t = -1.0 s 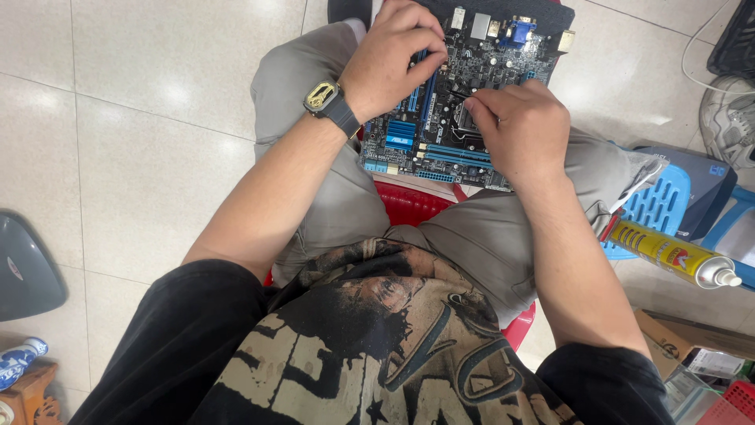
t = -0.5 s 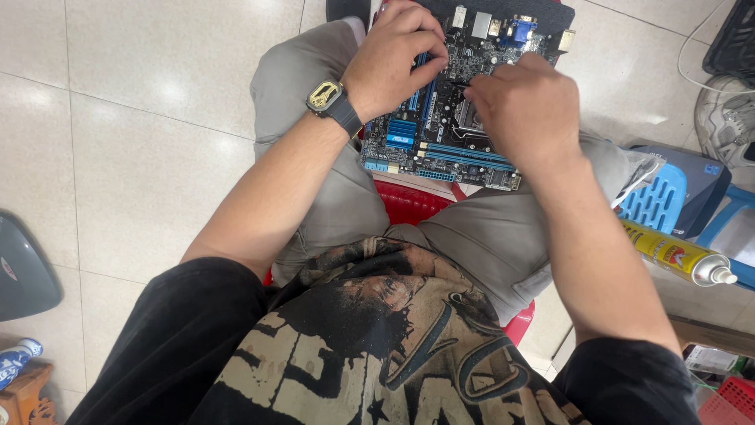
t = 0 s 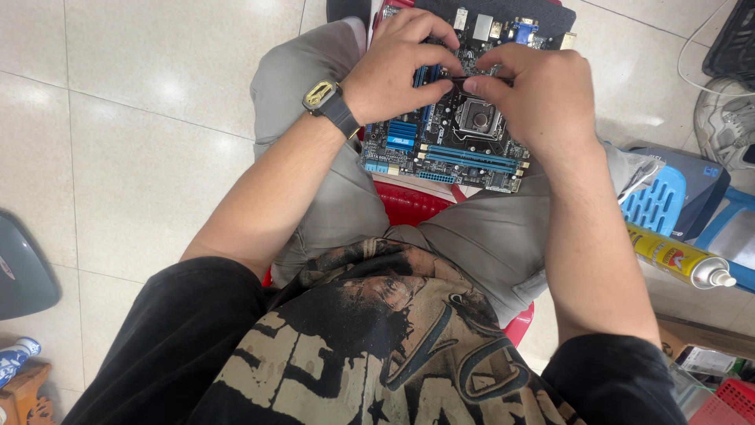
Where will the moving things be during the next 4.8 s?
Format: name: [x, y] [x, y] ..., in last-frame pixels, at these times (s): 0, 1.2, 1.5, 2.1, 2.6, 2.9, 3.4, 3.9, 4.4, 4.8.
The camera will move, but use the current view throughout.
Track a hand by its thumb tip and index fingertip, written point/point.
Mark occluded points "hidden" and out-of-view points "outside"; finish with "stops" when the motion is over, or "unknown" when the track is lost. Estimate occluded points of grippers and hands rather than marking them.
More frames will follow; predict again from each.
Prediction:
black tweezers: [481, 78] [491, 42] [489, 40] [479, 37] stops
left hand: [452, 80]/[454, 79] [448, 67]/[443, 64] stops
right hand: [468, 83]/[483, 65] [464, 62]/[471, 77] [461, 63]/[468, 77] [457, 56]/[465, 73] stops

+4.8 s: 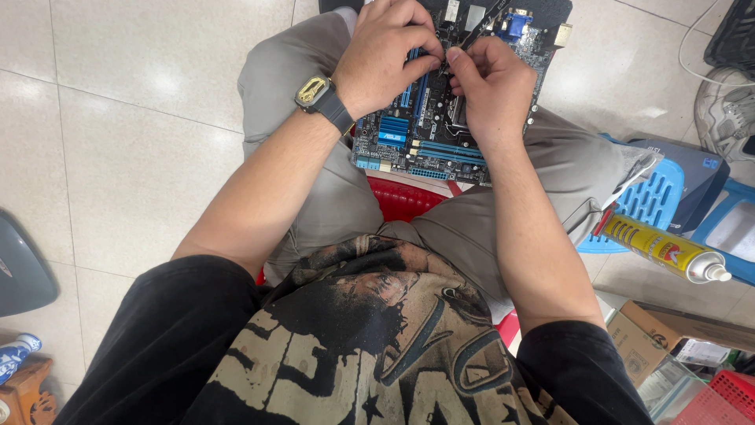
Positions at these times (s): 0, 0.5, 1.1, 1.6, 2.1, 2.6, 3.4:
black tweezers: [477, 31] [463, 34] [472, 33] [474, 33] [484, 33] [479, 33] [445, 76]
right hand: [453, 51]/[461, 66] [445, 60]/[457, 70] [453, 49]/[457, 69] [455, 50]/[456, 74] [459, 47]/[466, 71] [450, 56]/[455, 75] [434, 81]/[438, 77]

